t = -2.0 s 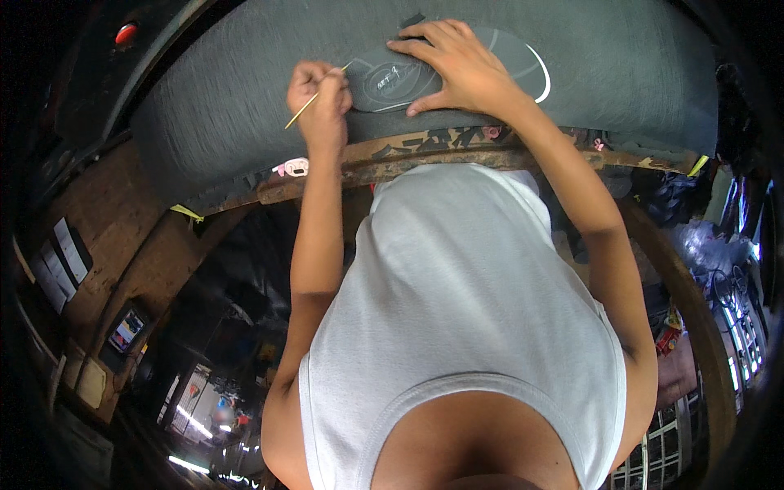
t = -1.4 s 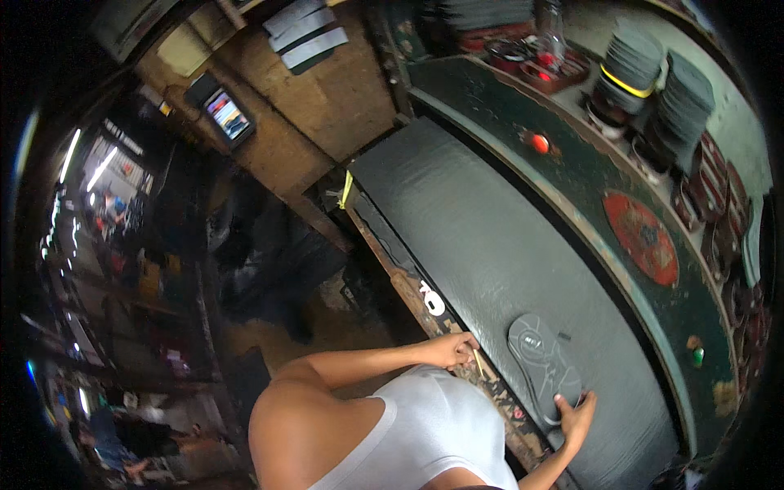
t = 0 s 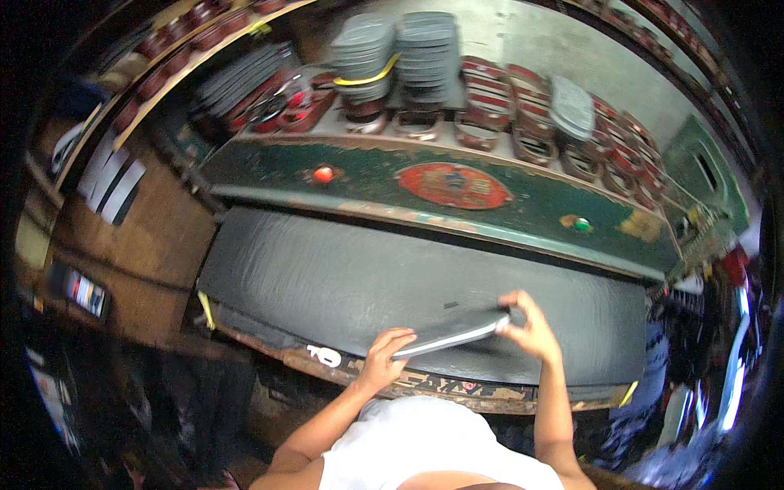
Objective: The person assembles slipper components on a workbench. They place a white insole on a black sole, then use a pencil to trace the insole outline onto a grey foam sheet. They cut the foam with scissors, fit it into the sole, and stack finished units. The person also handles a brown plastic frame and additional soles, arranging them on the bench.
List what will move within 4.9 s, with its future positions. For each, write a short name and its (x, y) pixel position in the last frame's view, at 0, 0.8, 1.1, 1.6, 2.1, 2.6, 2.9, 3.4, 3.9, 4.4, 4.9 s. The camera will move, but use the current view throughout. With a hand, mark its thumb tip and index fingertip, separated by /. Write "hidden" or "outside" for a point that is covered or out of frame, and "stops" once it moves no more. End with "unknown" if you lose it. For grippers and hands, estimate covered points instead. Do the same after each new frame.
grey slipper sole with white layer: (451, 334) (434, 313) (418, 291) (419, 311) (428, 324) (454, 330) (431, 321) (434, 324) (444, 316) (489, 320) (470, 318)
grey treaded outsoles: (571, 105) (575, 106) (592, 157) (507, 319) (507, 328) stops
left hand: (412, 357)/(416, 338) (414, 359)/(403, 330) (391, 342)/(381, 312) (405, 364)/(384, 321) (386, 370)/(390, 324) (409, 374)/(411, 324) (387, 344)/(378, 316) (389, 347)/(384, 329) (401, 345)/(393, 329) (330, 40)/(312, 63) (353, 35)/(342, 62)
right hand: (496, 331)/(503, 305) (585, 105)/(585, 121) (585, 216)/(584, 196) (495, 364)/(502, 357) (489, 372)/(501, 369) (483, 313)/(493, 294) (471, 316)/(483, 288) (471, 317)/(493, 289) (471, 318)/(494, 289) (485, 343)/(495, 320) (468, 339)/(474, 317)

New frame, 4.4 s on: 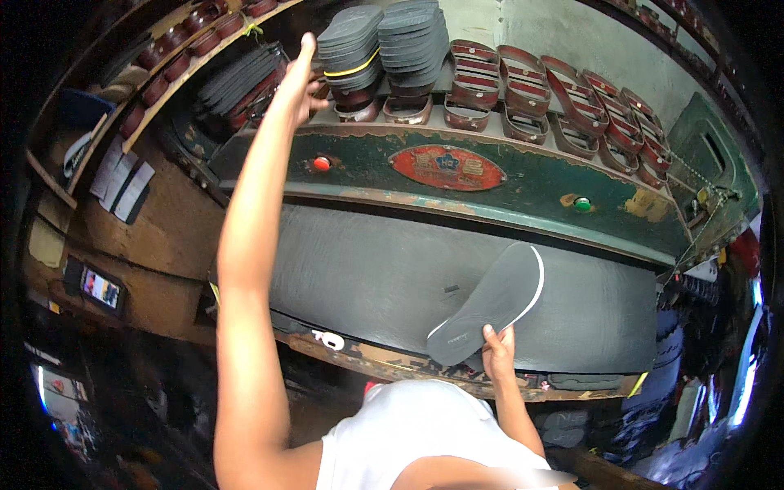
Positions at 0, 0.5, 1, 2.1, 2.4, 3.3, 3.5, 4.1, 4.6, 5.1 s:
grey slipper sole with white layer: (490, 304) (470, 301) (442, 298) (426, 294) (424, 300) (429, 273) (373, 293) (388, 297) (401, 300) (389, 306)
stack of grey soles with one yellow layer: (349, 49) (351, 51) (296, 146) (332, 298) (302, 276) (311, 274) (291, 272) (360, 288) (421, 298) (406, 304)
left hand: (315, 36)/(305, 58) (338, 29)/(334, 55) (222, 198)/(256, 181) (303, 317)/(317, 314) (281, 320)/(297, 305) (286, 318)/(304, 302) (269, 322)/(288, 301) (329, 320)/(343, 323) (390, 303)/(376, 298) (392, 301)/(368, 301)
right hand: (485, 327)/(497, 304) (468, 322)/(476, 301) (442, 312)/(453, 294) (371, 332)/(376, 323) (441, 275)/(463, 266) (445, 241)/(451, 241) (381, 261)/(393, 261) (371, 305)/(380, 271) (436, 310)/(455, 291) (409, 322)/(443, 292)

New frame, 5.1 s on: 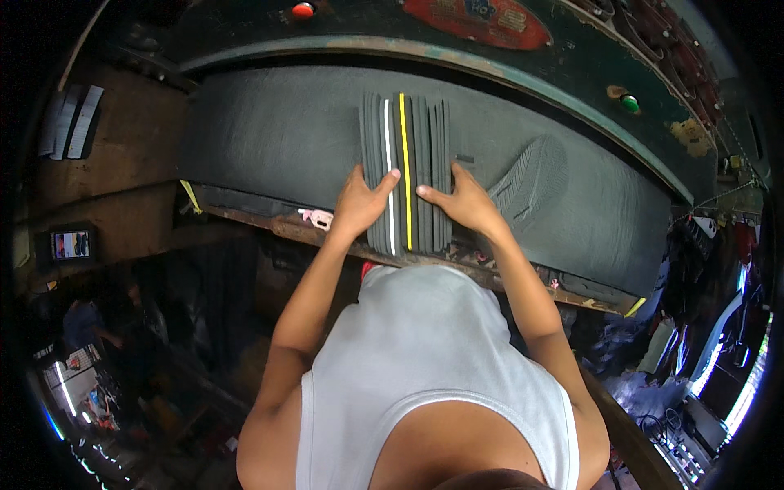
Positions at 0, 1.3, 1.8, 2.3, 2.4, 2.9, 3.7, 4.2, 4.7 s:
grey slipper sole with white layer: (390, 175) (366, 170) (373, 35) outside outside outside stops
grey treaded outsoles: (527, 187) (527, 187) (527, 187) (527, 187) (527, 187) (527, 187) (515, 186) (510, 185) (517, 160)
stack of grey soles with one yellow layer: (409, 173) (390, 168) outside outside outside hidden hidden hidden hidden
small bunch of grey embossed soles: (372, 171) (352, 166) (364, 39) outside outside outside stops
left hand: (395, 170)/(363, 169) (361, 176)/(357, 181) outside outside outside unknown
right hand: (416, 197)/(455, 161) (418, 195)/(434, 155) unknown

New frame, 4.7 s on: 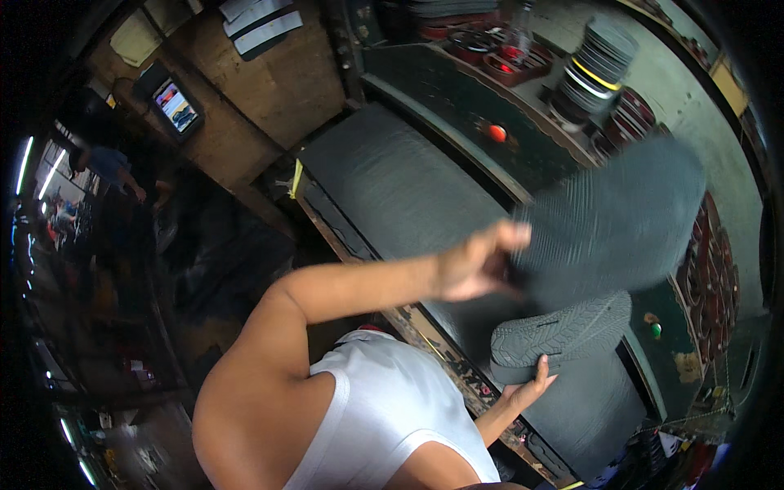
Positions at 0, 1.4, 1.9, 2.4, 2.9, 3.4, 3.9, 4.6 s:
grey treaded outsoles: (560, 336) (541, 273) (510, 279) (480, 299) hidden hidden hidden hidden
stack of plain grey soles: (606, 223) (506, 241) (463, 244) (453, 274) (680, 164) (644, 99) (653, 107) (653, 107)
brown sole-shaped cutting die: hidden hidden hidden hidden hidden hidden (691, 255) (698, 286)
left hand: (520, 232)/(548, 237) (458, 282)/(458, 226) (435, 277)/(433, 241) (439, 266)/(440, 240) (688, 128)/(695, 105) (643, 51)/(637, 47) (718, 188)/(721, 178) (679, 302)/(680, 295)
right hand: (548, 357)/(561, 348) (485, 300)/(517, 286) (454, 303)/(496, 288) (459, 301)/(482, 300) (698, 167)/(671, 139) (658, 91)/(642, 92) (702, 252)/(702, 222) (705, 263)/(709, 231)

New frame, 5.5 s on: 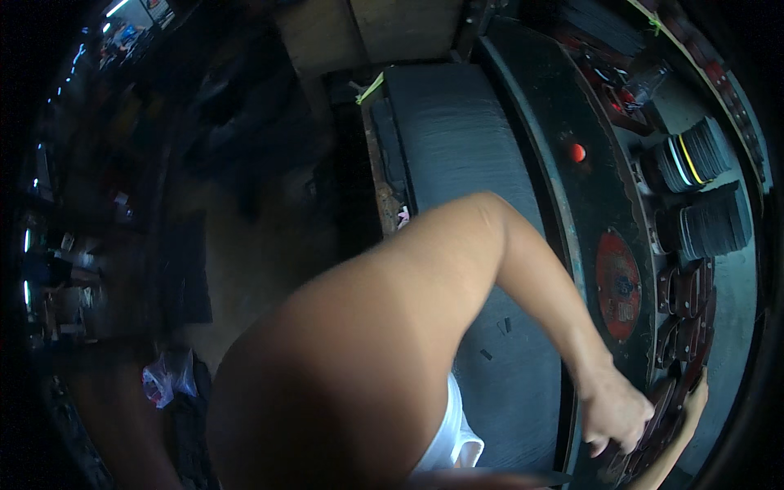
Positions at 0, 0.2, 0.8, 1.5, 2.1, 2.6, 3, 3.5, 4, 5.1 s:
brown sole-shaped cutting die: (643, 429) (605, 442) (481, 259) (474, 247) (474, 247) (493, 250) (503, 252) (533, 322) (546, 303) (497, 279)
dark embossed rubber sheet: hidden hidden hidden (265, 104) (267, 101) (250, 129) (328, 121) (433, 198) (481, 280) (451, 278)
left hand: (590, 453)/(611, 442) (513, 458)/(540, 439) (429, 304)/(427, 291) (287, 135)/(289, 135) (282, 117)/(286, 123) (239, 139)/(240, 139) (219, 98)/(247, 84) (393, 132)/(398, 131) (460, 219)/(468, 205) (468, 221)/(496, 212)
right hand: (690, 383)/(705, 366) (688, 380)/(704, 364) (684, 416)/(700, 426) (357, 311)/(378, 288) (343, 295)/(370, 278) (457, 300)/(478, 306) (468, 252)/(495, 264) (498, 333)/(507, 348) (515, 333)/(533, 340) (489, 335)/(516, 342)

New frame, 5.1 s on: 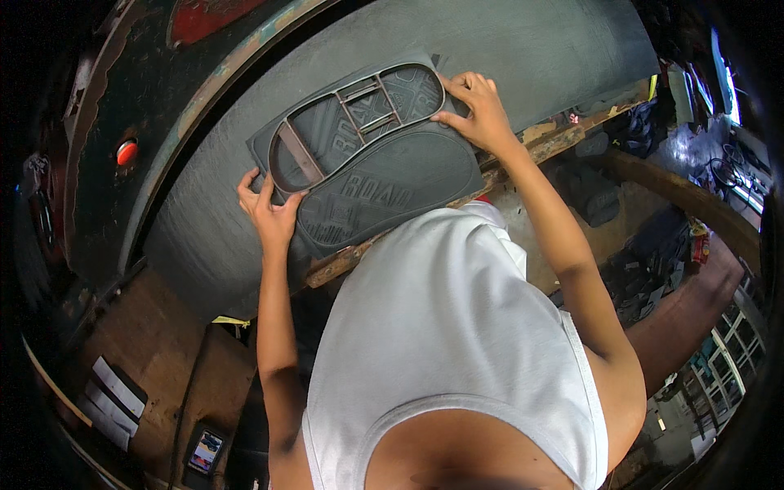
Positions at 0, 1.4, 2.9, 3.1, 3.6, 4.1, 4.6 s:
left hand: (303, 193)/(275, 169) (306, 189)/(275, 163) (169, 292)/(141, 287) (170, 291)/(142, 285) (174, 274)/(146, 276) (302, 262)/(293, 260) (325, 246)/(323, 245)
right hand: (435, 120)/(435, 77) (445, 117)/(444, 81) (596, 17)/(645, 1) (600, 19)/(643, 1) (600, 19)/(640, 3) (493, 166)/(500, 145) (473, 188)/(486, 159)

